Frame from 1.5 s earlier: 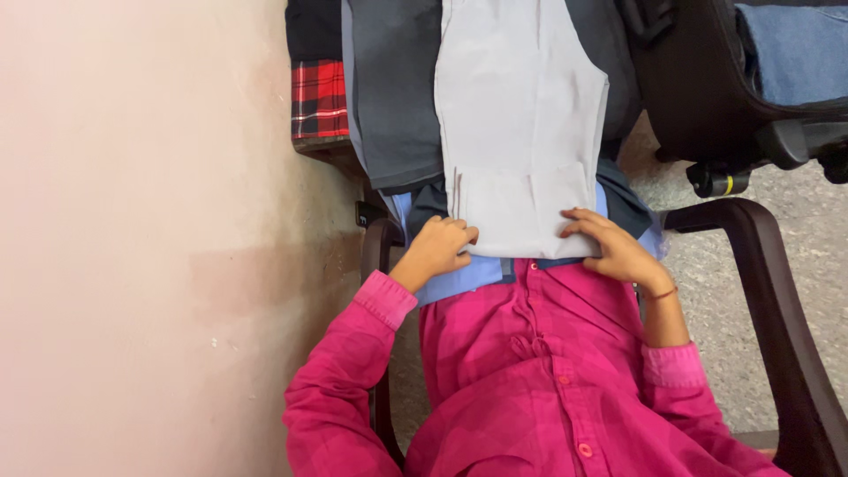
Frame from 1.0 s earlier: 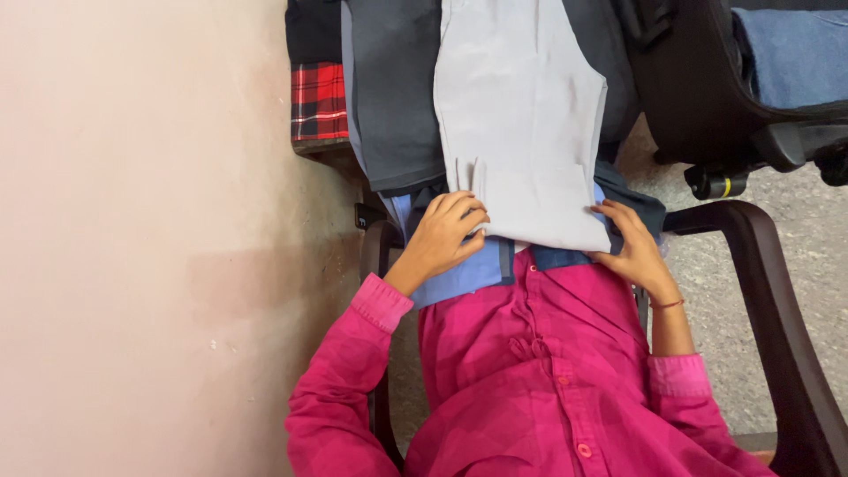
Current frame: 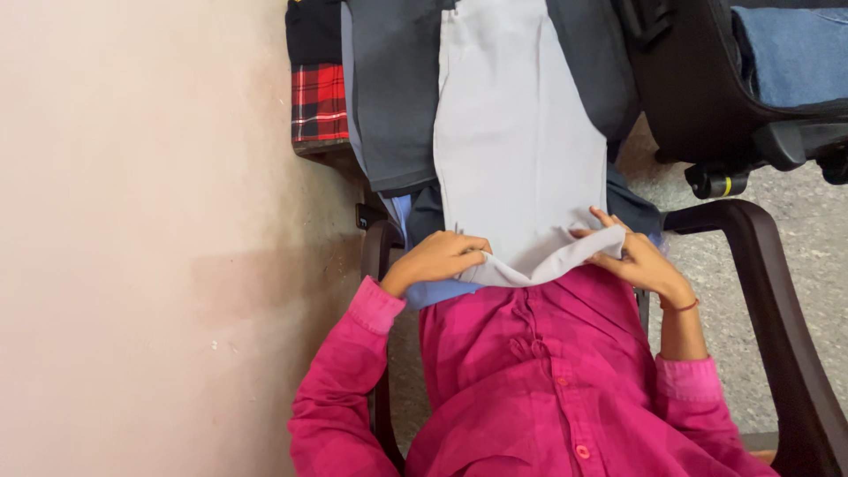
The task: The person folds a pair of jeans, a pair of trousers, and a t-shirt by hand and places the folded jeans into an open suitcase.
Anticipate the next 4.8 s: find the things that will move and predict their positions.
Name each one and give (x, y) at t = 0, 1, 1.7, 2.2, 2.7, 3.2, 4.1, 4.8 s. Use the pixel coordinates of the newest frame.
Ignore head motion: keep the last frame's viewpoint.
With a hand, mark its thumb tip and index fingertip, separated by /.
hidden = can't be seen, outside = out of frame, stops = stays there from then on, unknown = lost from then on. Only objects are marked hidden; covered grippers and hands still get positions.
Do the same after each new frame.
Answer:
light grey trousers: (522, 159) (513, 168) (515, 195) (513, 151) (507, 149) (519, 222) (504, 213) (512, 234)
left hand: (481, 255)/(484, 253) (463, 237)/(446, 186) (465, 255)/(488, 247) (418, 158)/(447, 182) (441, 195)/(418, 159) (458, 228)/(461, 241) (435, 220)/(421, 174) (435, 167)/(431, 179)
right hand: (590, 256)/(586, 228) (569, 210)/(583, 179) (573, 288)/(560, 264) (566, 119)/(573, 94) (520, 207)/(514, 176) (543, 225)/(542, 214) (484, 202)/(496, 188) (500, 183)/(485, 202)

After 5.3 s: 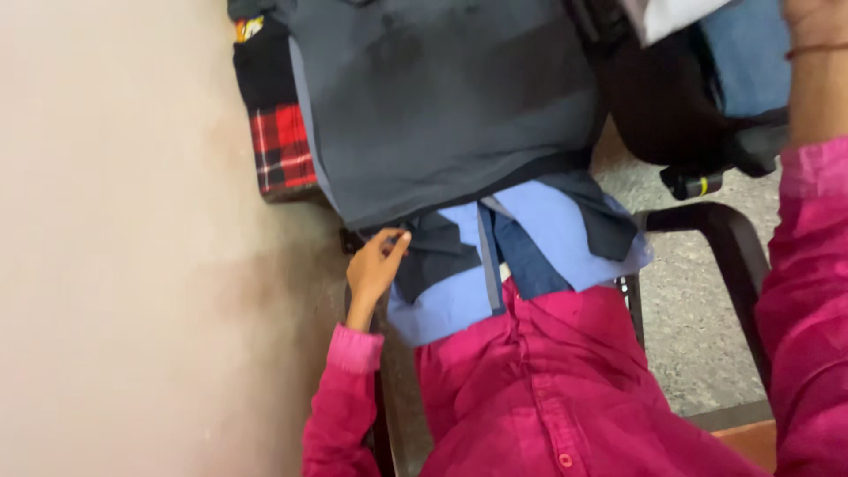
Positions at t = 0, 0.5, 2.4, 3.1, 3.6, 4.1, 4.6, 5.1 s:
dark grey "Bad Boys" t-shirt: (444, 93) (444, 93) (444, 93) (439, 66) (443, 73) (460, 58) (468, 105) (437, 139)
left hand: (406, 235)/(402, 235) (415, 247)/(402, 237) (365, 177)/(310, 163) (338, 157)/(327, 167) (334, 161)/(329, 163) (484, 190)/(486, 166) (418, 196)/(423, 195) (426, 161)/(420, 157)

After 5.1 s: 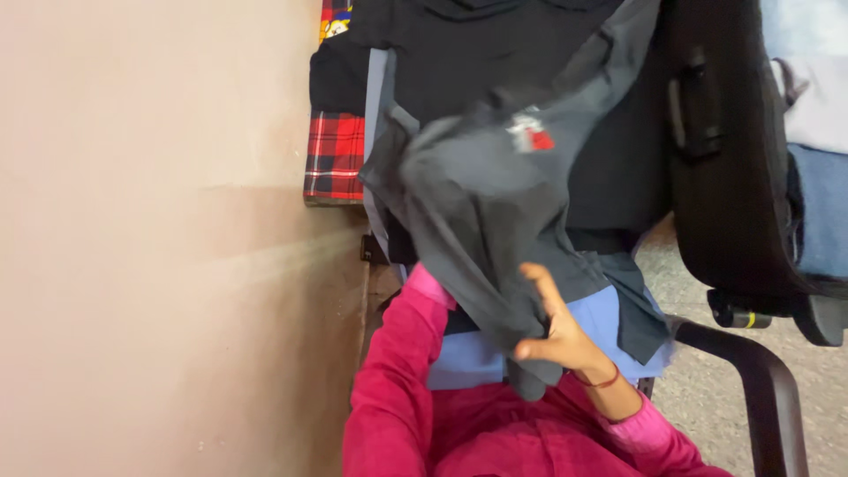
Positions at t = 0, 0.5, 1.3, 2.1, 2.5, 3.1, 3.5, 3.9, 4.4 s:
dark grey "Bad Boys" t-shirt: (497, 192) (308, 246) (512, 139) (514, 154) (515, 164) (536, 251) (539, 251) (516, 237) (505, 228)
left hand: (485, 218)/(479, 211) (485, 178)/(473, 160) (471, 161)/(460, 119) (415, 196)/(389, 186) (377, 203)/(361, 200) (396, 318)/(365, 314) (553, 182)/(541, 137) (423, 81)/(415, 81) (359, 105)/(328, 106)
right hand: (517, 341)/(519, 274) (499, 316)/(489, 288) (519, 238)/(559, 215) (578, 238)/(589, 230) (620, 257)/(619, 251) (658, 348)/(677, 317) (576, 157)/(584, 133) (569, 142)/(590, 111) (564, 142)/(570, 132)

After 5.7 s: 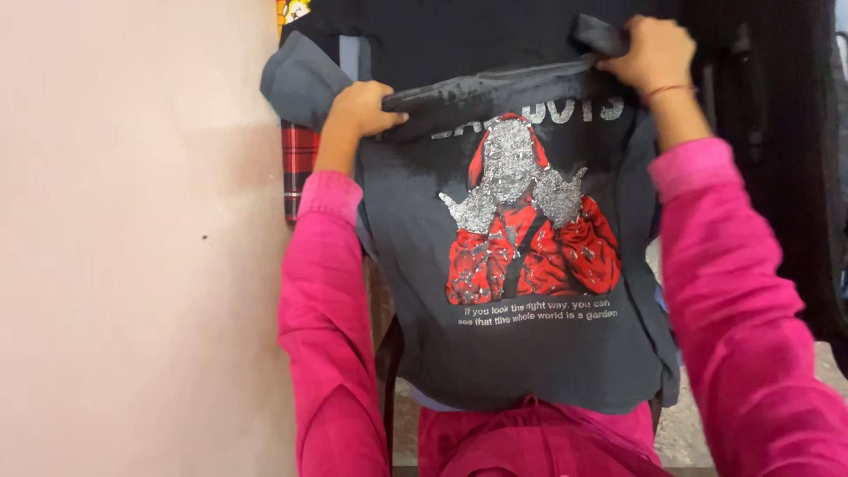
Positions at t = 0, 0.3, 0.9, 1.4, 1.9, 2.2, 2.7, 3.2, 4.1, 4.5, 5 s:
dark grey "Bad Boys" t-shirt: (517, 228) (530, 217) (523, 185) (494, 169) (507, 150) (501, 151) (513, 152) (524, 172) (505, 220) stops
left hand: (403, 118)/(390, 104) (354, 81)/(330, 71) outside (429, 217)/(397, 181) (419, 236)/(395, 223) (430, 240)/(413, 242) (427, 250)/(425, 225) (429, 303)/(391, 267) (407, 430)/(401, 372) (518, 203)/(512, 157) (532, 133)/(517, 89)
right hand: (599, 65)/(627, 29) (777, 13)/(789, 4) (757, 3)/outside (627, 124)/(658, 90) (652, 225)/(670, 219) (653, 222)/(666, 225) (671, 249)/(681, 244) (708, 285)/(740, 247) (671, 372)/(672, 327) (636, 230)/(654, 198) outside

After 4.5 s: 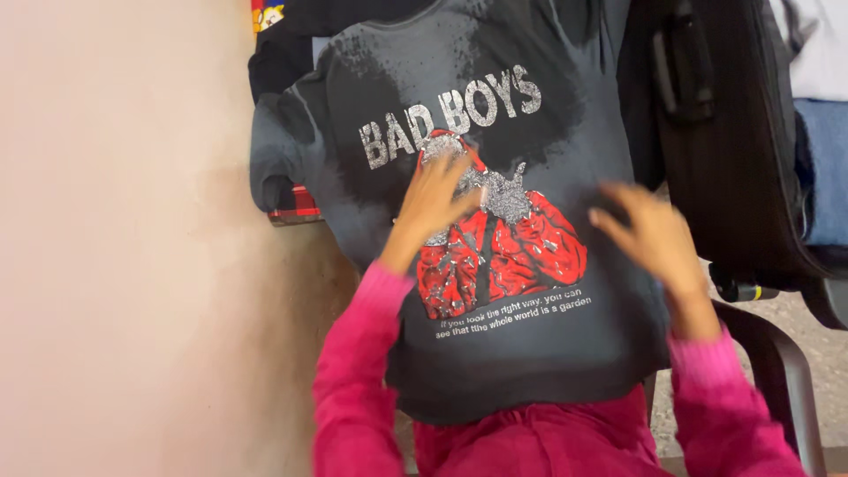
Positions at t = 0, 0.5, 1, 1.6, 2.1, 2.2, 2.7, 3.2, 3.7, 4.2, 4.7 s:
dark grey "Bad Boys" t-shirt: (474, 219) (477, 224) (479, 224) (481, 224) (484, 220) (483, 218) (485, 216) (485, 213) (495, 202) (495, 202) (490, 193)
left hand: (481, 200)/(471, 156) (490, 134)/(472, 94) (490, 131)/(471, 93) (496, 131)/(466, 119) (495, 129)/(448, 89) (494, 129)/(449, 86) (498, 131)/(460, 92) (482, 124)/(460, 99) (487, 125)/(463, 94) (325, 177)/(307, 173) (289, 179)/(259, 182)
right hand: (595, 216)/(609, 184) outside unknown

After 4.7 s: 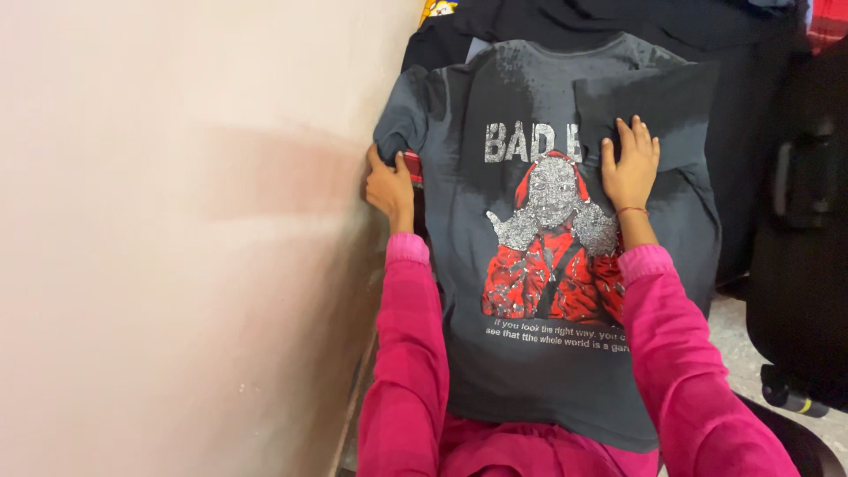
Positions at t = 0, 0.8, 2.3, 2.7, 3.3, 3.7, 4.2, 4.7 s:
dark grey "Bad Boys" t-shirt: (556, 238) (553, 240) (575, 245) (568, 247) stops
left hand: (398, 152)/(372, 145) (498, 145)/(504, 111) (470, 169)/(450, 117) (442, 154)/(442, 127) (448, 151)/(444, 136) (448, 154)/(447, 141) stops
right hand: (606, 142)/(620, 121) (607, 141)/(622, 122) (488, 78)/(502, 63) unknown

